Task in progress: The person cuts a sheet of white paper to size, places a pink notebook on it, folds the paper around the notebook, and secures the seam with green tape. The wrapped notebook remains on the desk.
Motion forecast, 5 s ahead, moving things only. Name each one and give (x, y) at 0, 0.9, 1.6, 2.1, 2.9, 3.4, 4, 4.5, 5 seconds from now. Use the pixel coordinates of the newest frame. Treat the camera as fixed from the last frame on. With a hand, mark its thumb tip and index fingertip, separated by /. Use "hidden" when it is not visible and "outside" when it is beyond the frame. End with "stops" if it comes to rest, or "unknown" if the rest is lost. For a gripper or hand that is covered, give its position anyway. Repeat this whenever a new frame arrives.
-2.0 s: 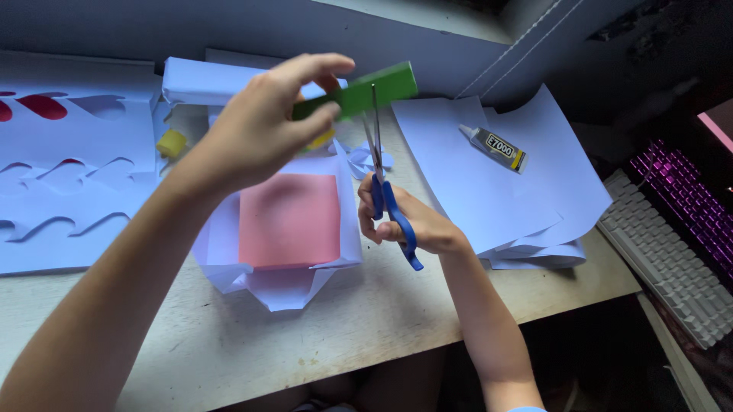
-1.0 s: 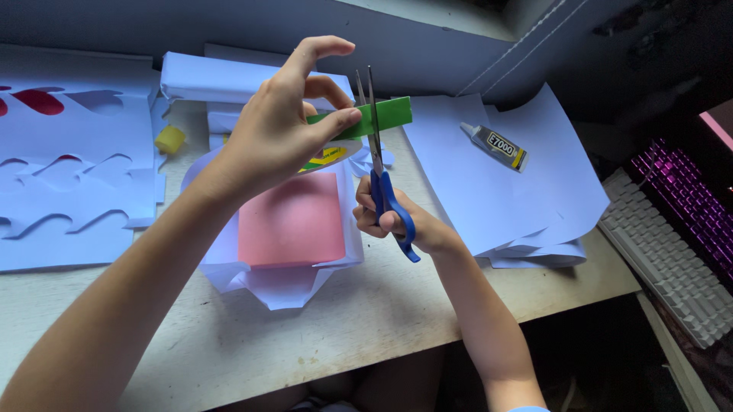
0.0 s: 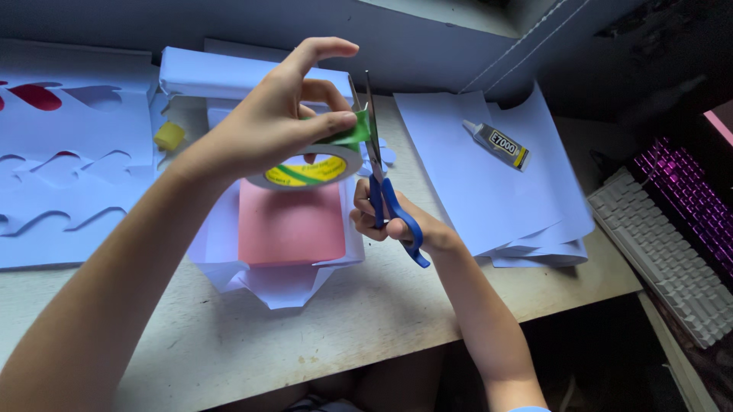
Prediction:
blue-handled scissors: (379, 177) (353, 192) (371, 189) (364, 191) (383, 207) (446, 167) (436, 175) stops
green tape roll: (305, 165) (218, 181) (180, 97) (311, 89) (188, 29) (309, 79) (358, 133) (403, 168) (438, 187)
cut piece of green tape: hidden (332, 146) (354, 143) (353, 144) (363, 92) (374, 41) (417, 106) (432, 133) (417, 39)
left hand: (346, 125)/(349, 58) (298, 158)/(315, 106) (227, 52)/(235, 35) (360, 147)/(341, 131) (291, 6)/(286, 7) (343, 62)/(338, 30) (390, 127)/(402, 87) (399, 156)/(427, 106) (351, 111)/(379, 29)
right hand: (407, 232)/(376, 211) (350, 253)/(372, 181) (367, 248)/(388, 180) (357, 250)/(380, 184) (381, 264)/(375, 203) (455, 199)/(460, 169) (445, 135)/(462, 113) (425, 155)/(435, 121) (425, 171)/(401, 152)

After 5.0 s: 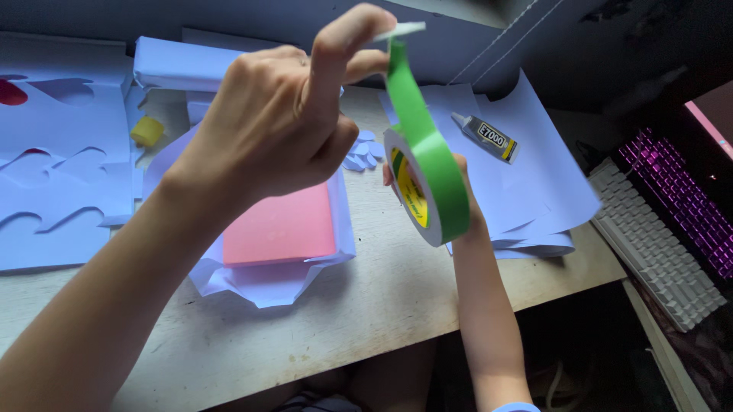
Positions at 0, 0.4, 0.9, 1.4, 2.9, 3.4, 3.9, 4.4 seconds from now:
green tape roll: (426, 183) (419, 161) (446, 182) stops
cut piece of green tape: (399, 31) (369, 58) (339, 85) (369, 146) (345, 167) (331, 198) (320, 217) (319, 208)
white wrapping paper sheet: (269, 229) (269, 229) (269, 229) (269, 229) (265, 215) stops
left hand: (333, 106)/(357, 21) (225, 46)/(230, 17) (301, 104)/(328, 75) (326, 169)/(358, 138) (193, 235)/(135, 127) (216, 246)/(223, 213) (242, 271)/(235, 250) (222, 276)/(271, 255)
right hand: (412, 167)/(388, 148) (415, 158)/(402, 132) (473, 164)/(476, 146) (356, 154)/(389, 120) (332, 226)/(371, 160) (336, 240)/(355, 186) (320, 251)/(354, 196) (306, 250)/(349, 196)

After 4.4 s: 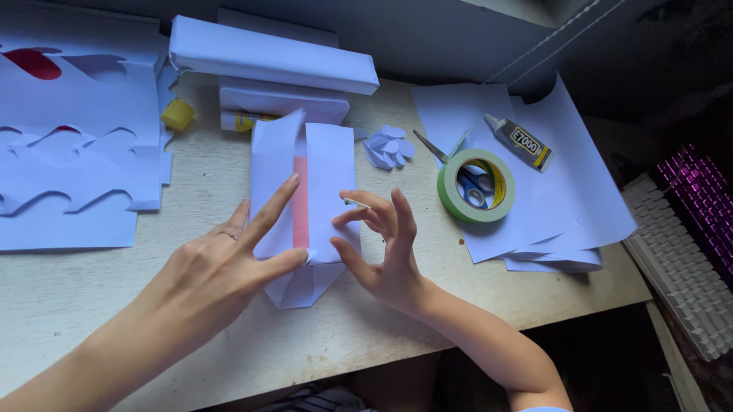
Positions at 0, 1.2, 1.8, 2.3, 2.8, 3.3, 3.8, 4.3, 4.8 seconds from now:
cut piece of green tape: (355, 203) (361, 212) (359, 235) (362, 230) (360, 227) (353, 234) (350, 222) (358, 240) (379, 240)
white wrapping paper sheet: (307, 206) (303, 204) (304, 204) (305, 203) (305, 203) (305, 194) (302, 193) stops
left hand: (249, 264)/(300, 247) (276, 273)/(296, 257) (281, 300)/(294, 277) (287, 322)/(270, 302) (275, 302)/(274, 294) (290, 272)/(298, 254) (274, 264)/(303, 248) (285, 267)/(312, 256) (303, 258)/(305, 249)
right hand: (335, 244)/(392, 195) (354, 265)/(391, 195) (347, 262)/(392, 204) (349, 259)/(406, 191) (348, 261)/(399, 194) (346, 275)/(395, 202) (333, 264)/(391, 191) (357, 256)/(365, 210) (374, 250)/(367, 242)

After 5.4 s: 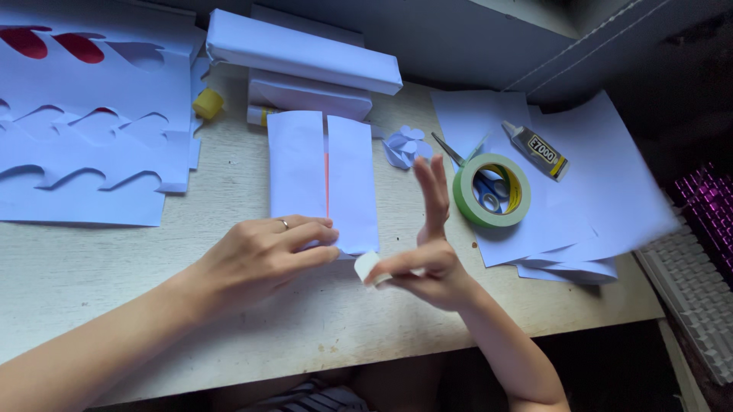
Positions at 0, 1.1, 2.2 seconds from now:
cut piece of green tape: (366, 267) (327, 249) (331, 243)
left hand: (310, 255)/(328, 249) (319, 238)/(329, 200) (324, 255)/(334, 215)
right hand: (375, 283)/(376, 274) (334, 259)/(325, 244) (332, 259)/(330, 255)

